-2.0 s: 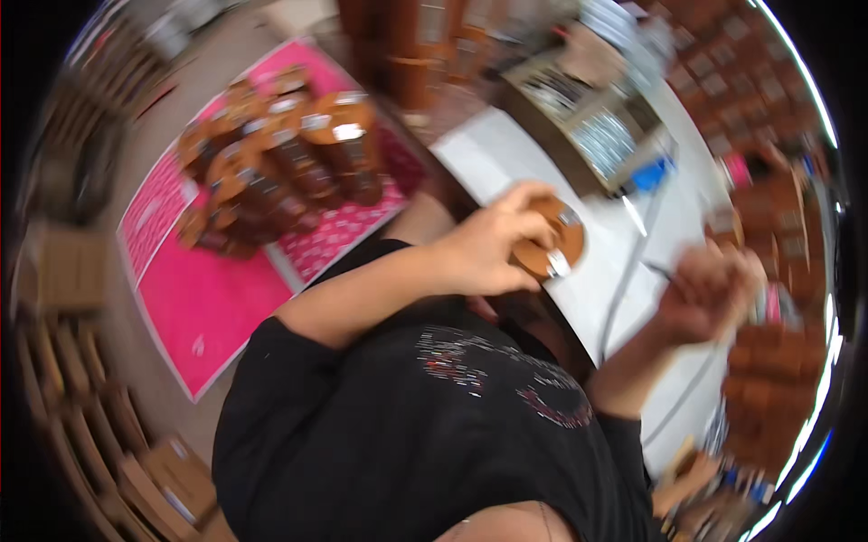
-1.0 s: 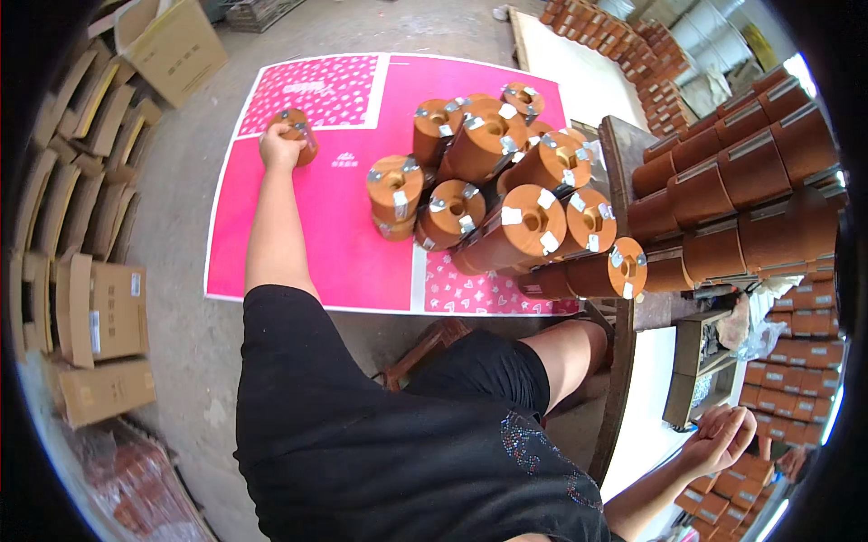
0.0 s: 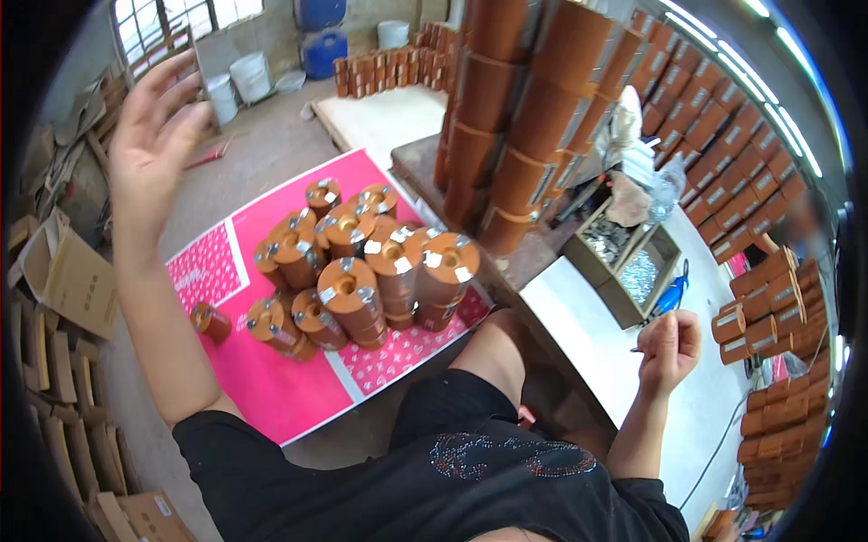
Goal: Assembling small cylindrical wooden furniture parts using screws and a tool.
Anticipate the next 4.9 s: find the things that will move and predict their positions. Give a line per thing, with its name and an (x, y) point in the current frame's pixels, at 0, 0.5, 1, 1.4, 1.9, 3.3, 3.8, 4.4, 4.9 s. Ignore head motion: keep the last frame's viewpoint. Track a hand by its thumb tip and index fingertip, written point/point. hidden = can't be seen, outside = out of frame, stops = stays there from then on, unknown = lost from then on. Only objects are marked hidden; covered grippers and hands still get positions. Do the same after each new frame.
brown wooden cylinder with metal brackets: (570, 47) (577, 42) (560, 39) (604, 15) (717, 268) (621, 362) (623, 362) (621, 360) (623, 355)
small dark metal hand tool: (639, 351) (681, 414) (677, 421) (673, 418) (677, 416) (654, 375) hidden hidden (672, 372)
left hand: (201, 106)/(190, 56) (589, 20)/outside (582, 34)/outside (617, 4)/outside (705, 301)/(732, 268) (623, 392)/(632, 372) (624, 391)/(631, 373) (622, 390)/(630, 377) (604, 367)/(626, 350)
right hand: (672, 317)/(667, 321) (713, 395)/(708, 398) (711, 400)/(705, 402) (709, 396)/(702, 400) (718, 396)/(711, 398) (688, 357)/(683, 355) (672, 345)/(670, 339) (675, 351)/(671, 352) (700, 361)/(699, 357)

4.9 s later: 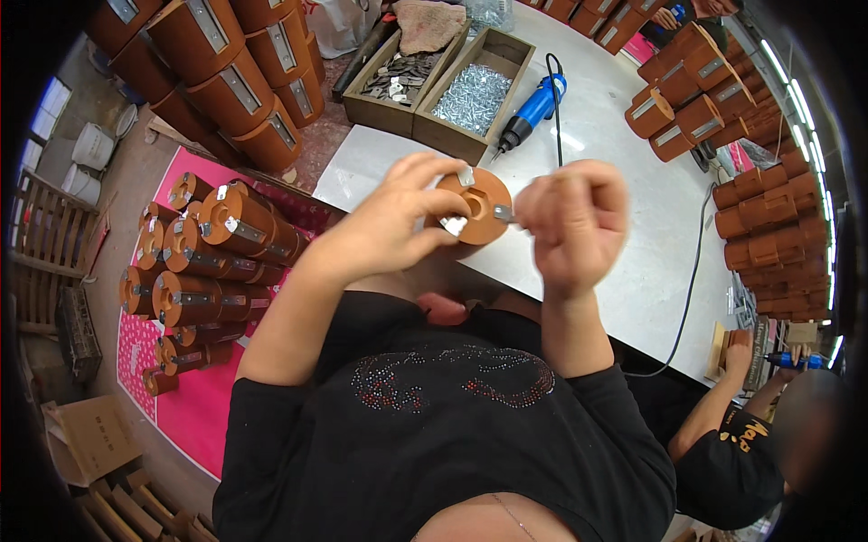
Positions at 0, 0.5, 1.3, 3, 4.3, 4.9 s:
small dark metal hand tool: (515, 218) (512, 211) hidden (534, 202) hidden hidden
left hand: (443, 235)/(462, 201) (487, 235)/(475, 207) (481, 243)/(473, 211) (454, 242)/(468, 211) (486, 234)/(478, 201) (487, 237)/(476, 207)
right hand: (567, 183)/(561, 175) (569, 153)/(557, 155) (509, 162)/(505, 164) (616, 156)/(605, 143) (511, 149)/(499, 145) (500, 135)/(497, 136)

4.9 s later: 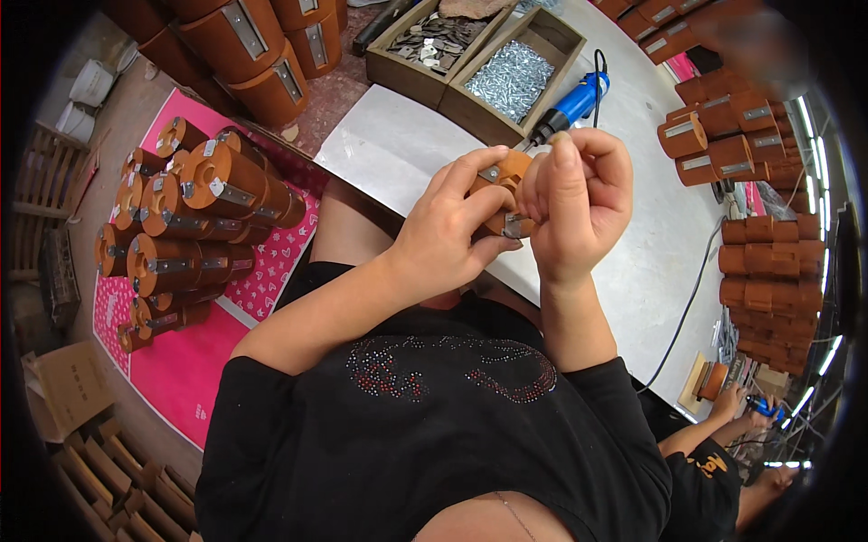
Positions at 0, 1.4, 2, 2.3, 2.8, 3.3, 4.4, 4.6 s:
brown wooden cylinder with metal brackets: (505, 192) (167, 352) (106, 436) (111, 389) (108, 344) stops
small dark metal hand tool: hidden hidden (583, 207) (526, 165) (559, 175) (545, 170) (636, 267) (656, 285)
left hand: (509, 244)/(505, 209) (161, 361)/(122, 353) (113, 426)/(108, 440) (116, 378)/(109, 392) (116, 333)/(106, 346) (113, 333)/(102, 345) unknown
right hand: (566, 147)/(561, 145) (625, 215)/(627, 211) (671, 133)/(652, 156) (604, 66)/(593, 108) (617, 92)/(598, 93) (596, 91)/(575, 91) (696, 239)/(688, 234) (717, 274)/(710, 268)

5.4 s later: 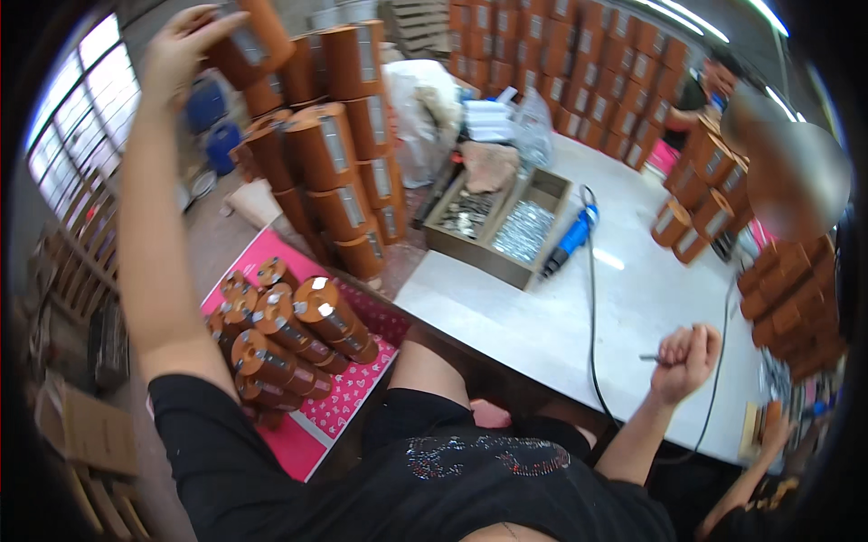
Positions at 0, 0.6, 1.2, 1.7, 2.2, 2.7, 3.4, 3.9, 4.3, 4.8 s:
brown wooden cylinder with metal brackets: (247, 38) (513, 305) (536, 318) (536, 319) (537, 319) (540, 320) (535, 319) (532, 319) stops
small dark metal hand tool: (651, 358) (639, 372) (597, 342) (546, 325) (542, 321) (541, 318) hidden hidden hidden hidden
left hand: (232, 25)/(222, 16) (510, 332)/(516, 297) (537, 351)/(539, 318) (539, 348)/(536, 325) (538, 347)/(538, 326) (539, 347)/(538, 325) (541, 345)/(537, 325) (540, 344)/(538, 327) (538, 340)/(538, 327) (545, 348)/(545, 327)
right hand: (702, 331)/(698, 327) (672, 340)/(669, 342) (645, 305)/(639, 307) (586, 282)/(581, 283) (575, 279)/(570, 280) (547, 280)/(540, 272) (531, 276)/(535, 276) (548, 277)/(545, 286) (541, 285)/(536, 295) (541, 306)/(538, 307)

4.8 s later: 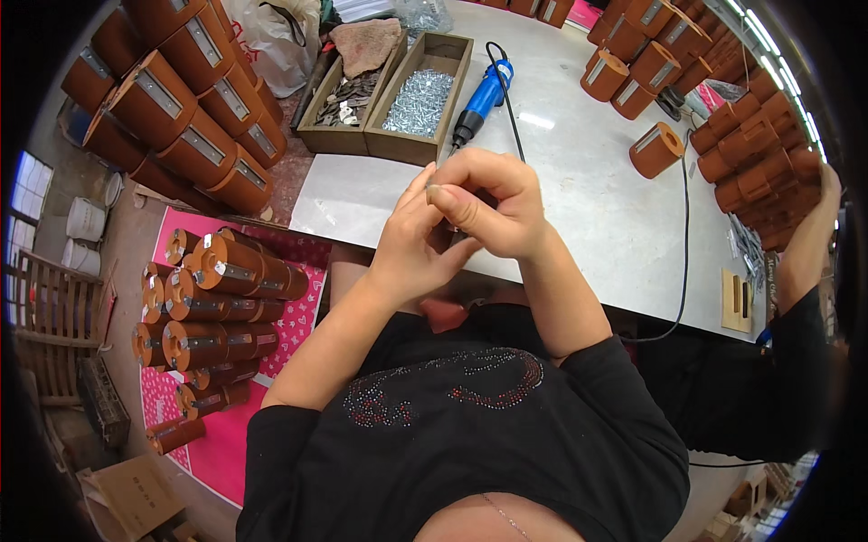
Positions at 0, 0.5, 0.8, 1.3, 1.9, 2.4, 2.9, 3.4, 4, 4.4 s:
brown wooden cylinder with metal brackets: (450, 210) (435, 194) (436, 194) (436, 194) (432, 192) (433, 193) (434, 193) (435, 192) (389, 203) (384, 197)
small dark metal hand tool: hidden (514, 209) (479, 205) (448, 199) (437, 201) (429, 200) (457, 186) (495, 169) (526, 204) (480, 219)
left hand: (474, 237)/(467, 211) (441, 225)/(438, 200) (460, 215)/(441, 195) (455, 219)/(442, 195) stops
right hand: (444, 190)/(442, 192) (574, 137)/(553, 151) (533, 125)/(514, 144) (483, 117)/(470, 134) (465, 125)/(454, 143) (408, 135)/(395, 127) (427, 120)/(420, 146) (594, 114)/(548, 117) (610, 140)/(577, 147) (553, 141)/(518, 157)

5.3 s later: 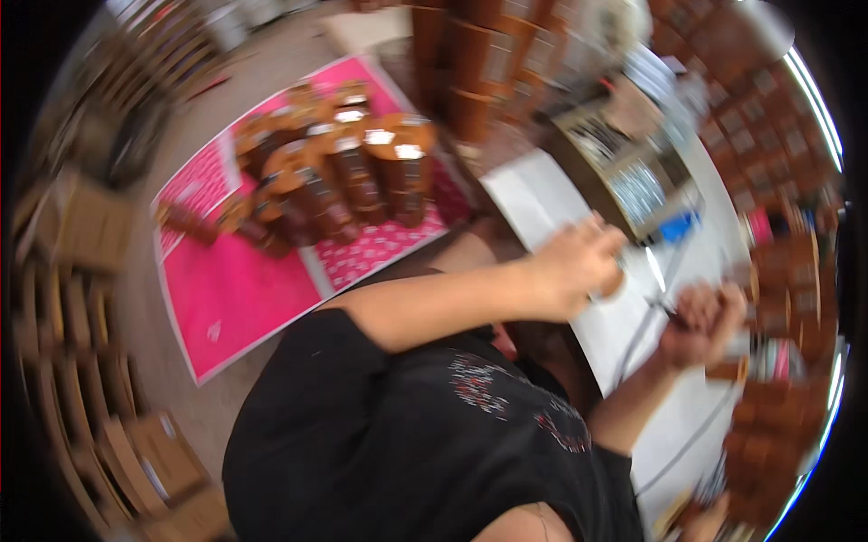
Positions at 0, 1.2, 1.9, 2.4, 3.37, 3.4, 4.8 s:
brown wooden cylinder with metal brackets: (597, 268) (152, 195) (157, 193) (155, 192) (141, 184) stops
brown wooden cylinder with metal brackets: hidden hidden hidden hidden outside outside (674, 65)
small dark metal hand tool: (665, 309) (655, 259) (652, 267) (650, 278) (664, 340) (668, 344) (671, 358)
left hand: (590, 288)/(601, 273) (154, 190)/(143, 195) (159, 189)/(147, 191) (156, 186)/(141, 187) outside outside (664, 116)/(702, 51)
right hand: (737, 302)/(723, 299) (729, 229)/(701, 222) (720, 238)/(695, 230) (721, 251)/(697, 240) (727, 339)/(712, 333) (729, 347)/(714, 342) (730, 367)/(720, 361)

